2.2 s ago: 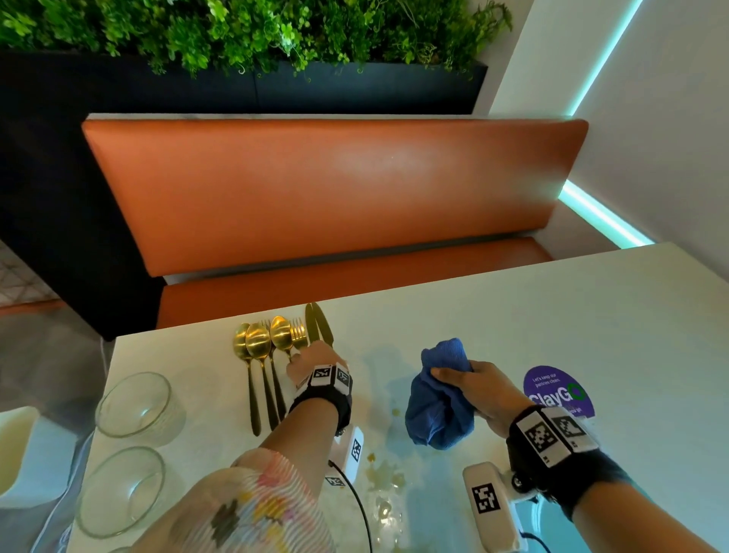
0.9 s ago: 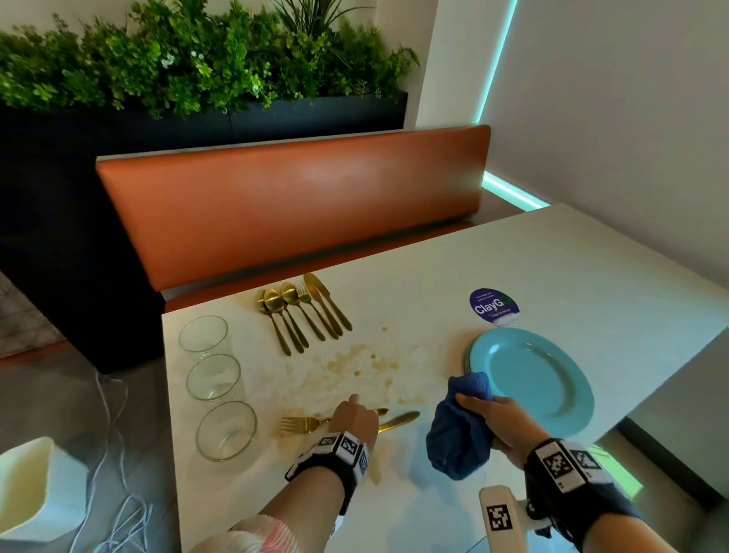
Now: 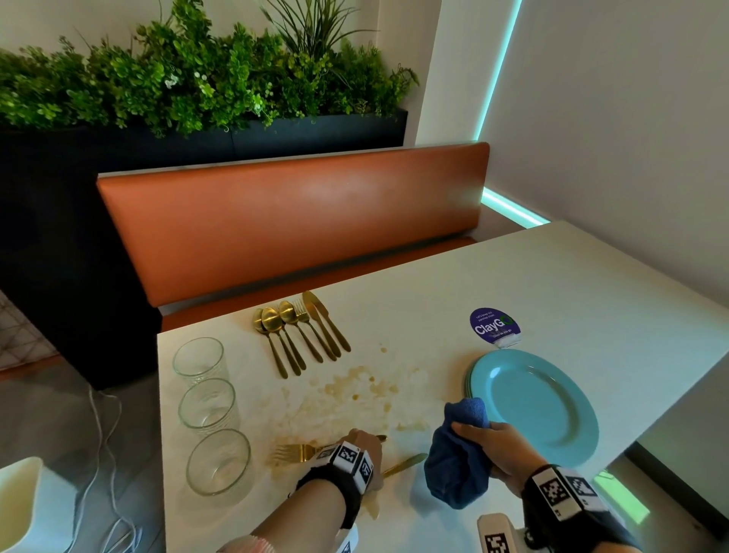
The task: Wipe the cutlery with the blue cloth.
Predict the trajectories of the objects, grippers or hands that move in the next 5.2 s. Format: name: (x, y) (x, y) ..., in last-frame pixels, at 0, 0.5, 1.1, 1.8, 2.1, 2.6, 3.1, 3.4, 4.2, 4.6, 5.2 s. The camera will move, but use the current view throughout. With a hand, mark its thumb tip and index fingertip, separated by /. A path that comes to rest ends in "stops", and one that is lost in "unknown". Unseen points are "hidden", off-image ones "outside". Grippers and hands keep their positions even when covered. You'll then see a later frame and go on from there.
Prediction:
blue cloth: (458, 456) (413, 426) (405, 440) (469, 391) (474, 343) (435, 355) (373, 341) (383, 341) (384, 356) (405, 341) (409, 323)
gold knife: (385, 473) (401, 403) (379, 367) (403, 366) (406, 342) (366, 320) (394, 302) (395, 303) (371, 312) (339, 305) (333, 309)
left hand: (373, 476)/(366, 470) (392, 393)/(397, 388) (381, 364)/(378, 367) (357, 361)/(359, 369) (357, 358)/(362, 366) (341, 345)/(347, 352) (385, 365)/(394, 377) (379, 367)/(380, 378) (377, 322)/(382, 322) (340, 300)/(334, 313) (337, 318)/(333, 324)
right hand: (451, 430)/(456, 435) (407, 403)/(407, 412) (391, 426)/(393, 427) (458, 380)/(456, 371) (474, 328)/(484, 338) (442, 327)/(437, 342) (374, 333)/(377, 338) (374, 336)/(378, 340) (375, 354)/(379, 354) (396, 331)/(399, 333) (400, 312)/(406, 317)

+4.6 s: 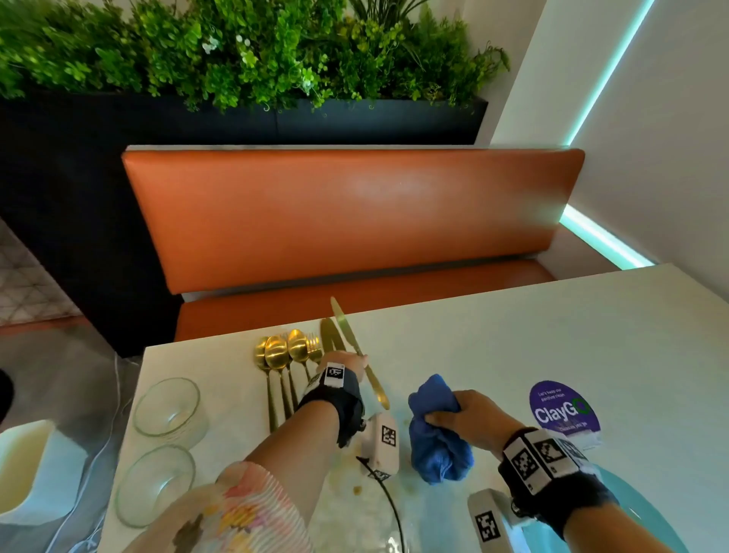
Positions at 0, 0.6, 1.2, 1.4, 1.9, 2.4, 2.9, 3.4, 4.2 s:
blue cloth: (437, 433) (448, 406) (462, 466) (459, 545) outside outside outside outside (425, 546)
left hand: (361, 348)/(351, 359) (356, 364)/(350, 369) (374, 442)/(356, 434) (333, 509)/(327, 488) outside/(315, 544) outside (398, 548)/outside (344, 518)/(357, 468) outside
right hand: (427, 417)/(431, 418) (437, 387)/(444, 392) (447, 443)/(460, 451) (443, 514)/(462, 525) outside outside outside outside (457, 510)/outside

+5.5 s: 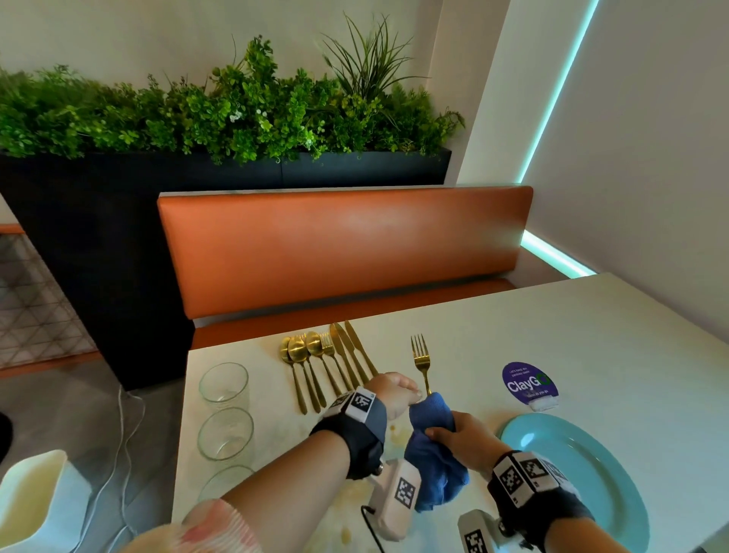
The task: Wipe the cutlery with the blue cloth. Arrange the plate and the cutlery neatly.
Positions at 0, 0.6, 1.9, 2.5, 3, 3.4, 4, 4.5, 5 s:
blue cloth: (435, 454) (426, 433) (411, 417) (425, 405) (428, 532) outside outside outside outside
gold fork: (427, 385) (386, 344) (323, 366) (327, 372) stops
left hand: (418, 392)/(416, 387) (393, 342)/(380, 351) (325, 369)/(319, 379) (406, 365)/(404, 394) (411, 546)/outside outside outside outside outside
right hand: (426, 428)/(430, 437) (420, 390)/(428, 397) (399, 375)/(408, 382) (444, 352)/(419, 367) (433, 517)/(438, 522) outside outside outside outside

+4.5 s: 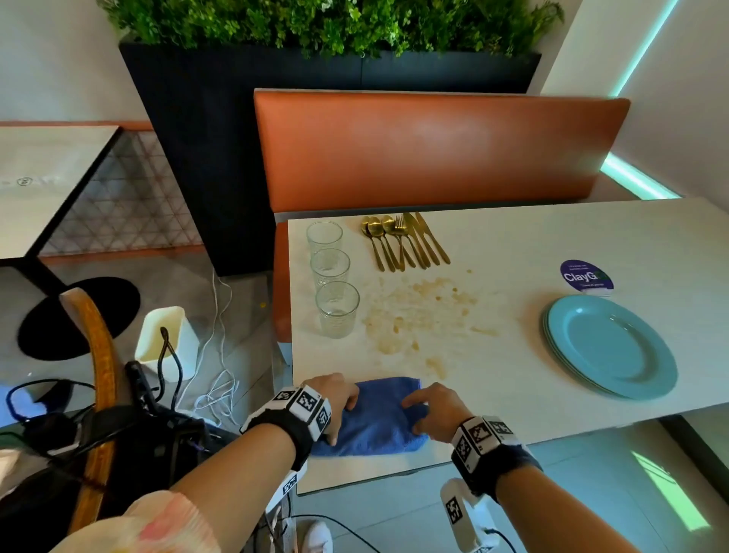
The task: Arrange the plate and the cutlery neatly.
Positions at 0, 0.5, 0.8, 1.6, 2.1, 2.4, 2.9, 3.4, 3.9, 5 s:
light blue plate: (611, 345) (611, 345) (611, 345) (583, 373) (602, 351) (620, 321) (720, 345) (709, 359) (710, 350) (707, 341)
light blue plate: hidden hidden hidden hidden hidden (527, 339) (520, 269) (538, 287) (531, 295) (574, 373)
left hand: (326, 442)/(343, 408) (404, 384)/(398, 363) (494, 311)/(482, 302) unknown
right hand: (415, 424)/(402, 406) (444, 377)/(441, 359) (530, 324)/(529, 317) (659, 371)/(663, 380) (668, 356)/(667, 361) (695, 325)/(692, 329) outside outside outside (651, 387)/(647, 391)

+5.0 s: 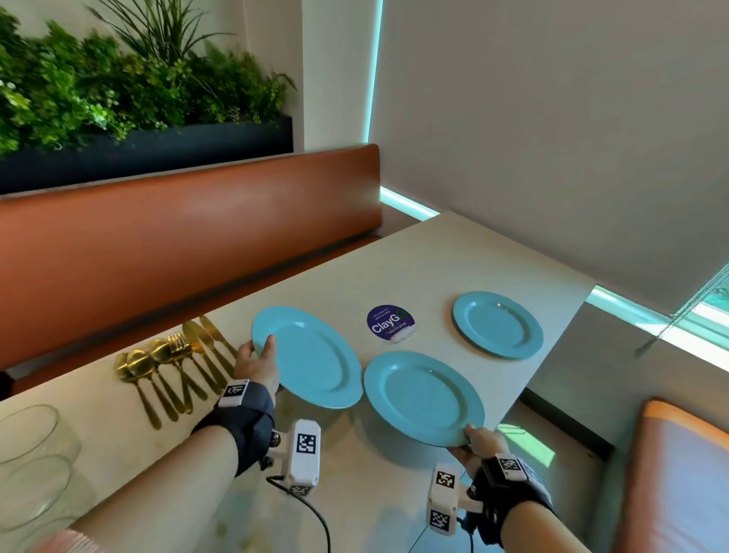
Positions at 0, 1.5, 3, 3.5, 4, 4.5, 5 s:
bunch of gold spoons and forks: (161, 377) (161, 377) (161, 377) (161, 377) (157, 376) (169, 373) (172, 367)
light blue plate: (424, 397) (396, 387) stops
light blue plate: (308, 357) (348, 356) (358, 279) stops
left hand: (272, 334)/(266, 339) (289, 327)/(295, 340) (266, 326)/(266, 333) (185, 363)/(145, 388) (185, 370)/(143, 389) (177, 378)/(170, 383) (171, 369)/(160, 371)
right hand: (464, 429)/(465, 428) (403, 366)/(398, 370) (363, 289)/(374, 297) (306, 323)/(307, 311) (260, 344)/(260, 337) (228, 354)/(238, 344) (235, 351)/(238, 353)

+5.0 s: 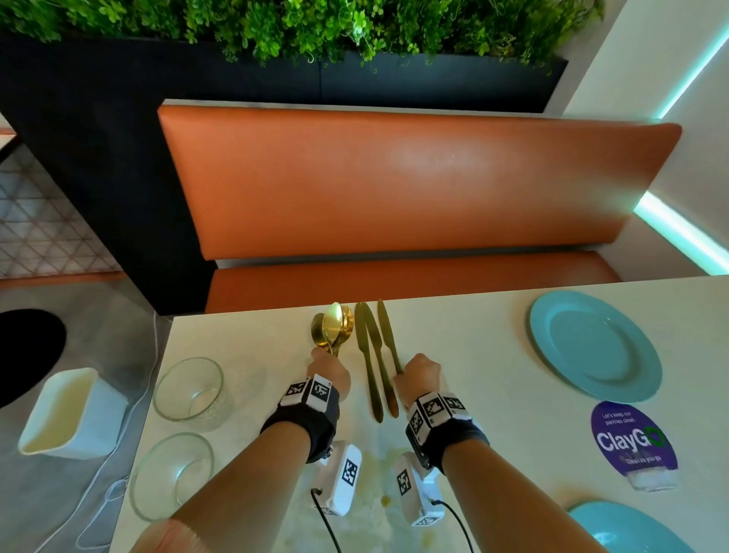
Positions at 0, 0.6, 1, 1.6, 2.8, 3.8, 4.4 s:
gold knife: (393, 348) (394, 351) (354, 362) hidden hidden hidden hidden
bunch of gold spoons and forks: (331, 353) (351, 355) (345, 360) (330, 362) (311, 365) (464, 404) (597, 477)
gold knife: (380, 356) (380, 356) (380, 356) (383, 357) (325, 379) hidden hidden
gold knife: (368, 360) (368, 360) (368, 360) (368, 360) (368, 360) (673, 496) outside
left hand: (332, 364)/(320, 355) (361, 360)/(364, 369) (357, 364)/(360, 378) (335, 360)/(336, 368) (321, 369)/(320, 369) (481, 418)/(485, 423) (627, 496)/(618, 502)
right hand: (403, 374)/(404, 377) (398, 370)/(397, 382) (356, 383)/(362, 394) (392, 378)/(399, 385) (366, 379)/(377, 382) (676, 529)/outside outside

